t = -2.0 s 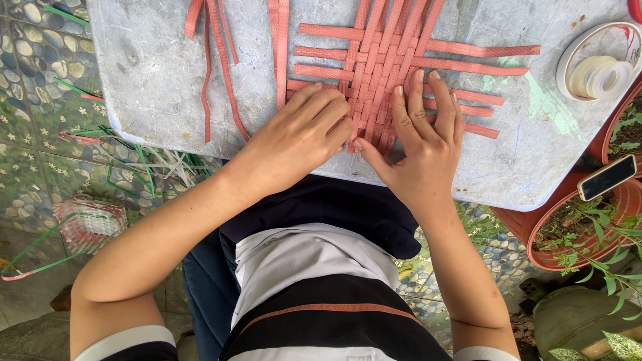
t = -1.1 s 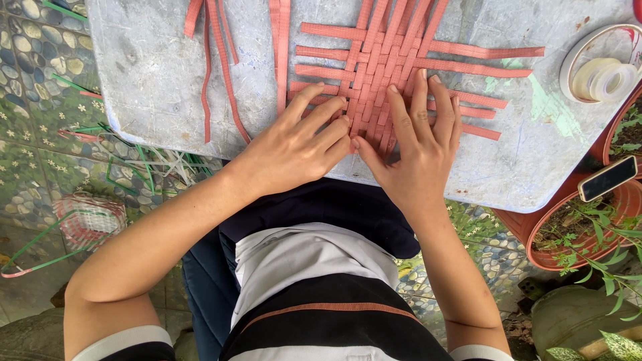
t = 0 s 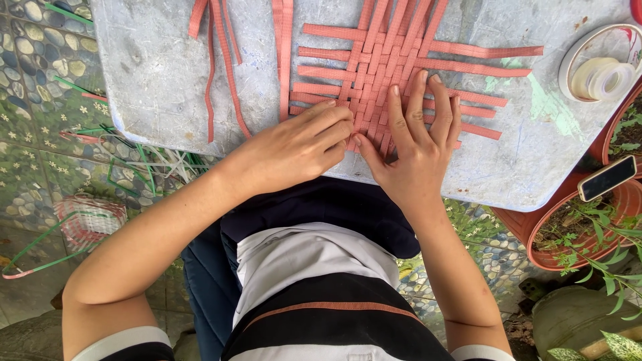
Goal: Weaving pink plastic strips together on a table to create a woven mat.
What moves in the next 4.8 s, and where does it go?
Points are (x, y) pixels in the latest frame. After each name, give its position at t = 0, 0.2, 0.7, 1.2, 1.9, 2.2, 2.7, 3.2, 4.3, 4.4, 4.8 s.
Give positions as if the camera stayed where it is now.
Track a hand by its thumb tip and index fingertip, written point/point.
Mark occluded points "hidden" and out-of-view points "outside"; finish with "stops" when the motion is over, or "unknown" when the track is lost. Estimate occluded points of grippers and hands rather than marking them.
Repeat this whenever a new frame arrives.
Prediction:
left hand: (328, 139)/(338, 140) (319, 124)/(341, 121) (328, 131)/(331, 132) (329, 133)/(333, 138) (337, 134)/(364, 29) (335, 135)/(384, 24) (334, 134)/(384, 21) (347, 94)/outside (339, 122)/(374, 21) (338, 120)/(376, 22) (338, 119)/(374, 4)

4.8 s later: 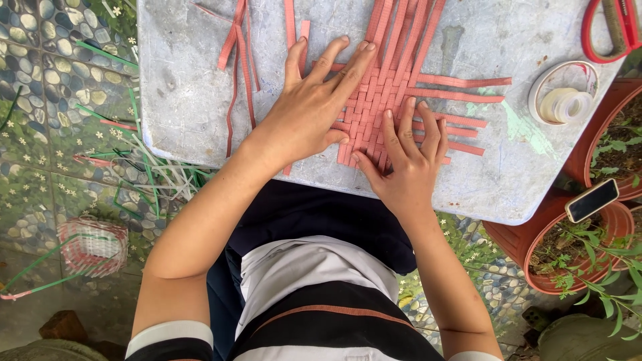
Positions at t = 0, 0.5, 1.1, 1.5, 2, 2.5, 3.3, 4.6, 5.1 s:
pink woven mat: (378, 110) (368, 72) (372, 98) stops
pink plastic strip: (290, 18) (290, 18) (290, 18) (290, 18) outside outside (504, 213) (588, 7) outside
left hand: (341, 141)/(371, 50) (349, 74)/outside (296, 101)/(271, 51) (282, 121)/(271, 125) (294, 18)/(270, 24) (283, 10)/(265, 7) (421, 212)/(420, 211) (414, 127)/(423, 66) (417, 120)/(413, 68)
right hand: (356, 150)/(383, 114) (355, 110)/(377, 72) (351, 124)/(379, 78) (345, 150)/(379, 103) (344, 150)/(376, 99) (347, 148)/(374, 104) (492, 208)/(463, 186) (530, 32)/(537, 32) (481, 1)/outside

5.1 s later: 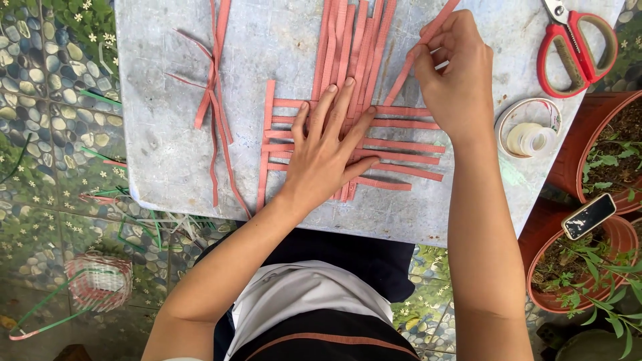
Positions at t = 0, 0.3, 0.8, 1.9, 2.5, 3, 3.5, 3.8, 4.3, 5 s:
pink plastic strip: (431, 30) (419, 28) (416, 42) (420, 69) (434, 82) (421, 91) (422, 97) (433, 100) (423, 105) (397, 108)
left hand: (382, 156)/(371, 111) (383, 155)/(365, 118) (382, 154)/(368, 128) (378, 149)/(370, 128) (378, 146)/(372, 125) (390, 161)/(373, 127) (394, 177)/(374, 124) (393, 178)/(374, 123) (394, 177)/(373, 125) (394, 172)/(375, 125)
right hand: (422, 51)/(429, 42) (416, 62)/(419, 50) (426, 75)/(411, 56) (418, 87)/(424, 71) (422, 103)/(423, 95) (435, 62)/(437, 58) (441, 71)/(456, 99) (444, 72)/(454, 89) (431, 83)/(461, 103) (409, 89)/(414, 92)

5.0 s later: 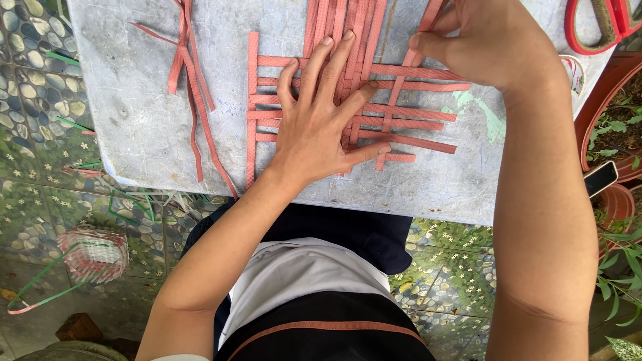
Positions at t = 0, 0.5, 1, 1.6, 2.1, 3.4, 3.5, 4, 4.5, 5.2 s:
pink plastic strip: (406, 66) (395, 68) (379, 70) (381, 68) (381, 67) (376, 71) stops
left hand: (397, 143)/(377, 88) (378, 145)/(372, 90) (368, 149)/(367, 95) (343, 119)/(372, 81) (342, 119)/(371, 81) (346, 124)/(359, 76) stops
right hand: (418, 44)/(423, 47) (403, 30)/(416, 29) (383, 35)/(407, 12) (372, 126)/(381, 87) (361, 145)/(377, 95) (355, 149)/(376, 94) (357, 149)/(377, 89) (352, 167)/(375, 94) (347, 167)/(380, 88) (349, 171)/(376, 78)

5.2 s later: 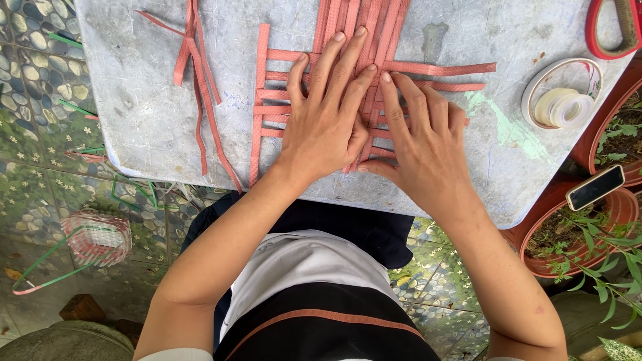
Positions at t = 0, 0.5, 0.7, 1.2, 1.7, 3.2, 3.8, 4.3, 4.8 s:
left hand: (353, 118)/(372, 70) (356, 116)/(369, 71) (355, 117)/(368, 73) (353, 120)/(372, 71) (356, 118)/(375, 71) (304, 145)/(282, 69) (303, 156)/(285, 79) (299, 154)/(289, 75) (309, 150)/(291, 76)
right hand: (355, 170)/(387, 77) (352, 174)/(380, 75) (353, 173)/(381, 73) (370, 149)/(390, 93) (366, 149)/(382, 97) (383, 125)/(400, 89) (379, 145)/(399, 94) (456, 118)/(411, 79) (485, 127)/(427, 104)

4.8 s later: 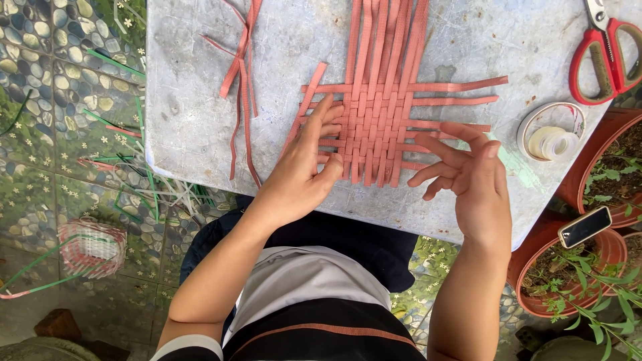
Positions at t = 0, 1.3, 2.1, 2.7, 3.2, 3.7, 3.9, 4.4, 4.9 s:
left hand: (338, 159)/(330, 96) (353, 135)/(356, 95) (357, 139)/(346, 99) (355, 140)/(348, 96) (357, 139)/(347, 84) (354, 147)/(339, 106) (348, 148)/(340, 113) (347, 145)/(348, 115) (281, 147)/(259, 108)
right hand: (494, 144)/(441, 128) (381, 137)/(422, 95) (383, 134)/(418, 105) (384, 136)/(425, 102) (383, 135)/(430, 94) (390, 150)/(422, 126) (389, 150)/(414, 128) (390, 148)/(411, 129) (380, 171)/(401, 153)

